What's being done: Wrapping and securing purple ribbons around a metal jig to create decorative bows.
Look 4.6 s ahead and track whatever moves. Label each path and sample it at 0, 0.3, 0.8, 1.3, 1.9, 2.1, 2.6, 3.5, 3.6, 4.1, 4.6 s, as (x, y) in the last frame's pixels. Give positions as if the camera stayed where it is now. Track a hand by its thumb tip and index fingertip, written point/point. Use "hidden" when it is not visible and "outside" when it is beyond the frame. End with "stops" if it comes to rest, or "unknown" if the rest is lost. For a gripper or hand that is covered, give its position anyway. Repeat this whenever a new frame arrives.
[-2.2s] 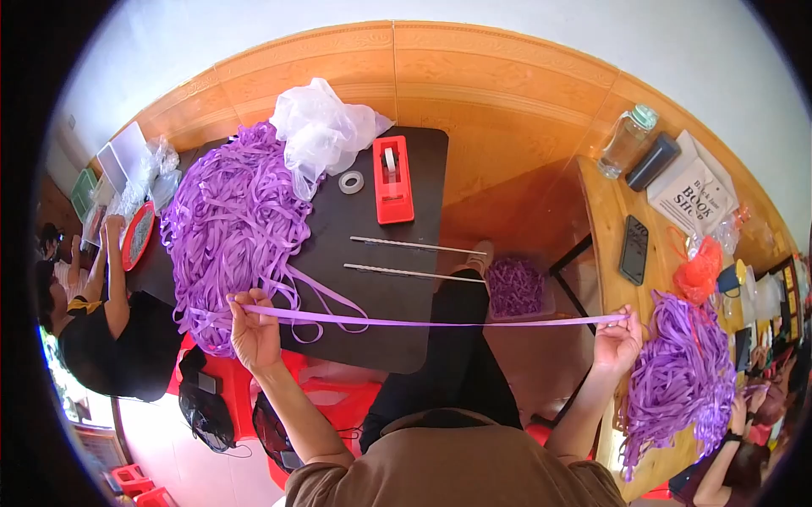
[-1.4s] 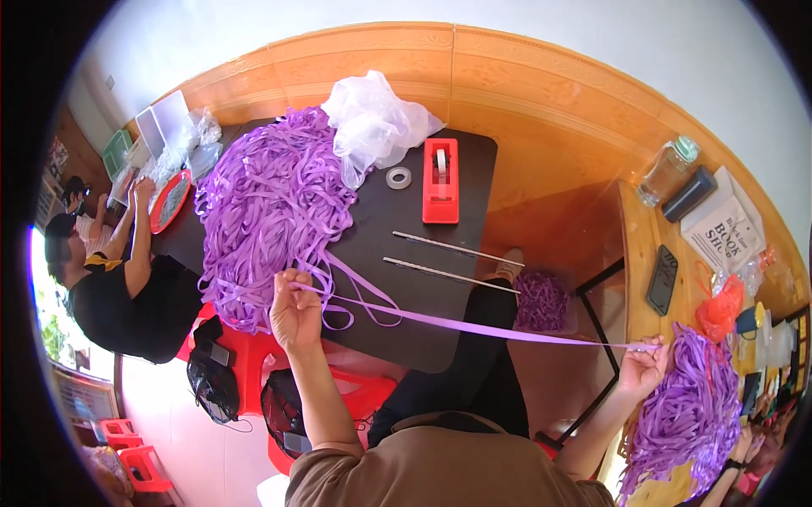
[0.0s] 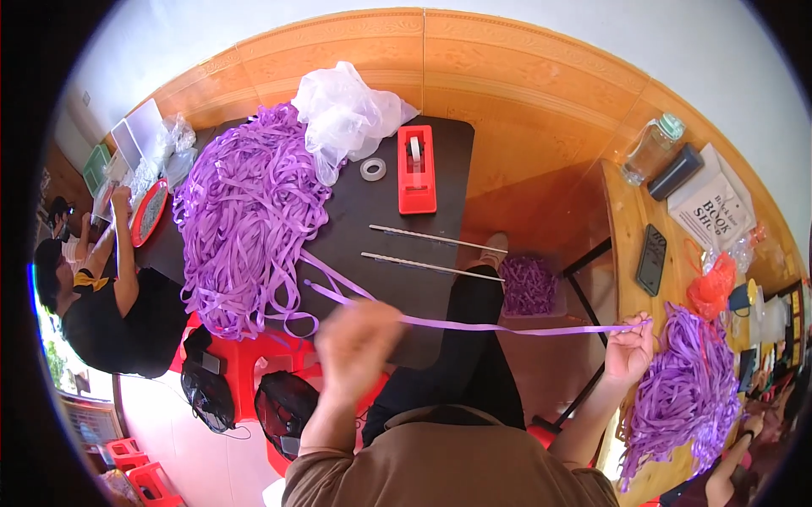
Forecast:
purple ribbon loop: (469, 327) (480, 330) (506, 333) (493, 328) (472, 338) (473, 346) (498, 357) (486, 386) stops
left hand: (389, 324)/(392, 319) (493, 350)/(501, 340) (452, 324)/(471, 317) (294, 285)/(313, 271) (237, 287)/(261, 267) (247, 296)/(270, 275) (418, 345)/(431, 325) (491, 357)/(498, 350) (490, 356)/(496, 351) (490, 357)/(496, 357) (489, 352)/(493, 349)
right hand: (653, 325)/(649, 318) (663, 336)/(660, 329) (673, 345)/(669, 336) (664, 340)/(663, 333) (657, 340)/(661, 324) (656, 338)/(659, 323) (607, 331)/(603, 319) (512, 358)/(514, 354) (512, 358)/(514, 354) (508, 359)/(510, 356) (507, 353)/(507, 349)

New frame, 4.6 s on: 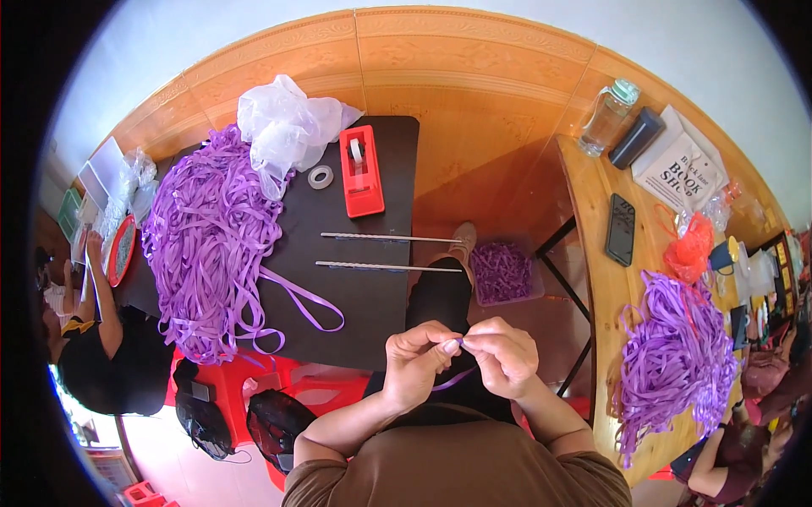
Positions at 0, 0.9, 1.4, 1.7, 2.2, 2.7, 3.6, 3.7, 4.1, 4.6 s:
purple ribbon loop: (453, 379) (493, 353) (476, 342) (482, 334) (468, 270) (443, 266) (438, 317) (437, 320) (437, 310) (440, 316)
left hand: (454, 345)/(458, 341) (472, 360)/(480, 365) (469, 350)/(479, 353) (470, 350)/(478, 351) (470, 307)/(475, 304) (445, 286)/(451, 288) (439, 375)/(450, 380) (437, 380)/(448, 386) (413, 380)/(424, 385) (404, 396)/(414, 397)
right hand: (472, 343)/(471, 340) (509, 315)/(513, 321) (482, 343)/(482, 327) (496, 312)/(495, 299) (467, 230)/(464, 217) (429, 237)/(426, 227) (434, 368)/(429, 363) (437, 379)/(430, 381) (438, 382)/(428, 391) (442, 367)/(441, 376)

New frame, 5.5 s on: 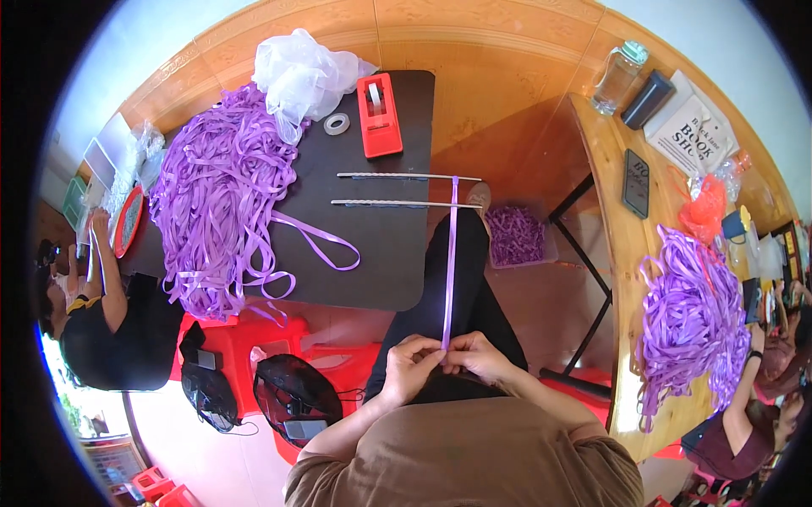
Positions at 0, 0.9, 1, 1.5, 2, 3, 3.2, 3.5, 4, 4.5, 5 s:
purple ribbon loop: (450, 269) (472, 258) (475, 258) (484, 251) (507, 250) (501, 283) (503, 288) (496, 297) (497, 297) (491, 274) (478, 215)
left hand: (443, 356)/(441, 346) (469, 255)/(473, 256) (468, 242)/(472, 242) (462, 215)/(468, 211) (497, 248)/(501, 248) (486, 291)/(496, 281) (495, 295)/(495, 292) (488, 305)/(493, 318) (488, 301)/(498, 310) (486, 285)/(491, 284) (472, 228)/(479, 219)
right hand: (443, 359)/(442, 362) (493, 342)/(495, 342) (499, 337)/(502, 337) (516, 320)/(517, 319) (537, 296)/(544, 274) (505, 288)/(505, 290) (508, 293)/(509, 289) (511, 313)/(505, 303) (508, 298)/(509, 284) (506, 259)/(503, 245) (480, 181)/(475, 176)

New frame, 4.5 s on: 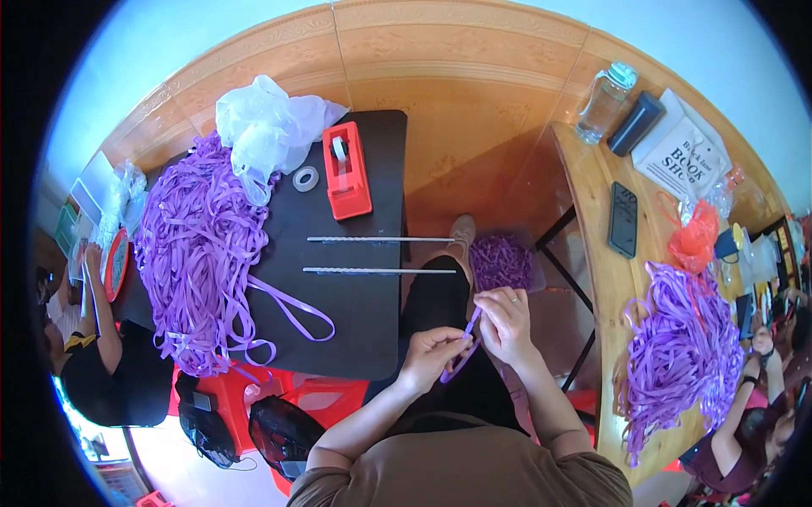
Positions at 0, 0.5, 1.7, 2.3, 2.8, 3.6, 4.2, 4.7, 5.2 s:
purple ribbon loop: (469, 330) (454, 272) (437, 281) (427, 316) stops
left hand: (465, 341)/(471, 338) (449, 284)/(455, 275) (439, 305)/(450, 305) (421, 369)/(427, 372) (419, 396)/(425, 399) (423, 390)/(426, 388) (415, 405)/(419, 405) (411, 412)/(409, 409) (404, 391)/(396, 388)
right hand: (484, 314)/(480, 302) (455, 235)/(450, 231) (430, 283)/(428, 282) (438, 379)/(433, 384) (439, 375)/(432, 368) (423, 402)/(426, 401) (426, 400)/(428, 402) (427, 388)/(429, 392) (422, 389)/(428, 395)

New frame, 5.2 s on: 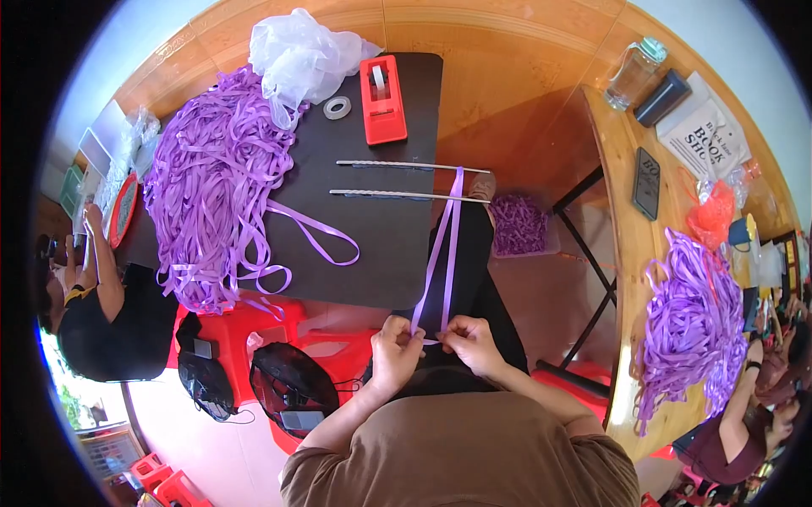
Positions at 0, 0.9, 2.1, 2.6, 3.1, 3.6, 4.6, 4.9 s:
purple ribbon loop: (449, 256) (450, 251) (456, 248) (453, 254) (455, 245) (457, 231) stops
left hand: (421, 334)/(413, 329) (443, 319)/(453, 322) (457, 257)/(458, 248) (449, 270)/(460, 270) (449, 274)/(461, 276) (444, 340)/(448, 319) (464, 183)/(468, 172) (462, 183)/(463, 176)
right hand: (439, 333)/(445, 340) (441, 342)/(445, 345) (460, 354)/(456, 354) (453, 349)/(451, 347) (478, 256)/(469, 238) (464, 269)/(455, 263) (455, 267)/(453, 263) (454, 268)/(451, 262)

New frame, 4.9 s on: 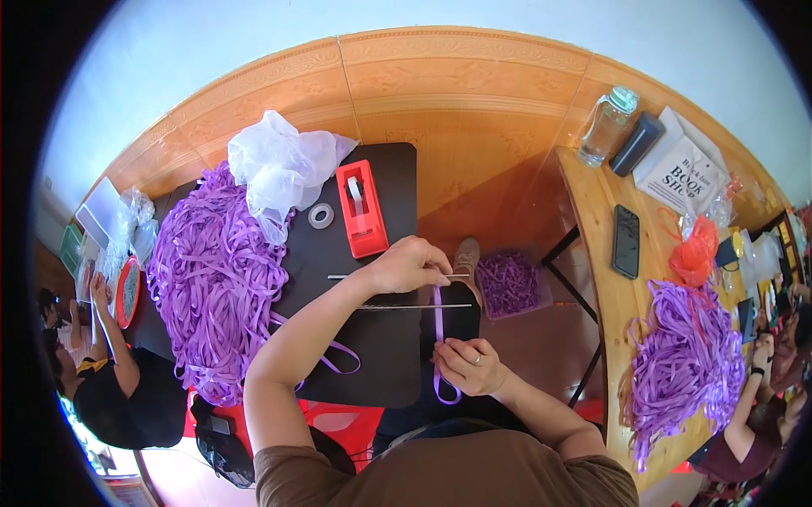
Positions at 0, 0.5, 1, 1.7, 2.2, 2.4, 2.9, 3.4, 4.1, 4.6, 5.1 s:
purple ribbon loop: (439, 327) (439, 329) (440, 337) (438, 253) (440, 286) (441, 292) (443, 304) (442, 319) (435, 290) (440, 272) (444, 293)
left hand: (445, 283)/(446, 274) (444, 280)/(449, 273) (389, 294)/(394, 283) (455, 391)/(452, 363) (444, 285)/(430, 267) (442, 291)/(448, 286) (444, 345)/(455, 345) (440, 381)/(449, 382) (453, 351)/(451, 334) (442, 298)/(433, 284) (443, 283)/(436, 267)
right hand: (446, 361)/(442, 357) (445, 370)/(441, 362) (451, 353)/(443, 344) (433, 235)/(434, 240) (438, 277)/(438, 281) (438, 291)/(437, 295) (470, 324)/(467, 321) (450, 356)/(445, 352) (446, 277)/(444, 273) (435, 254)/(443, 257) (438, 276)/(438, 280)

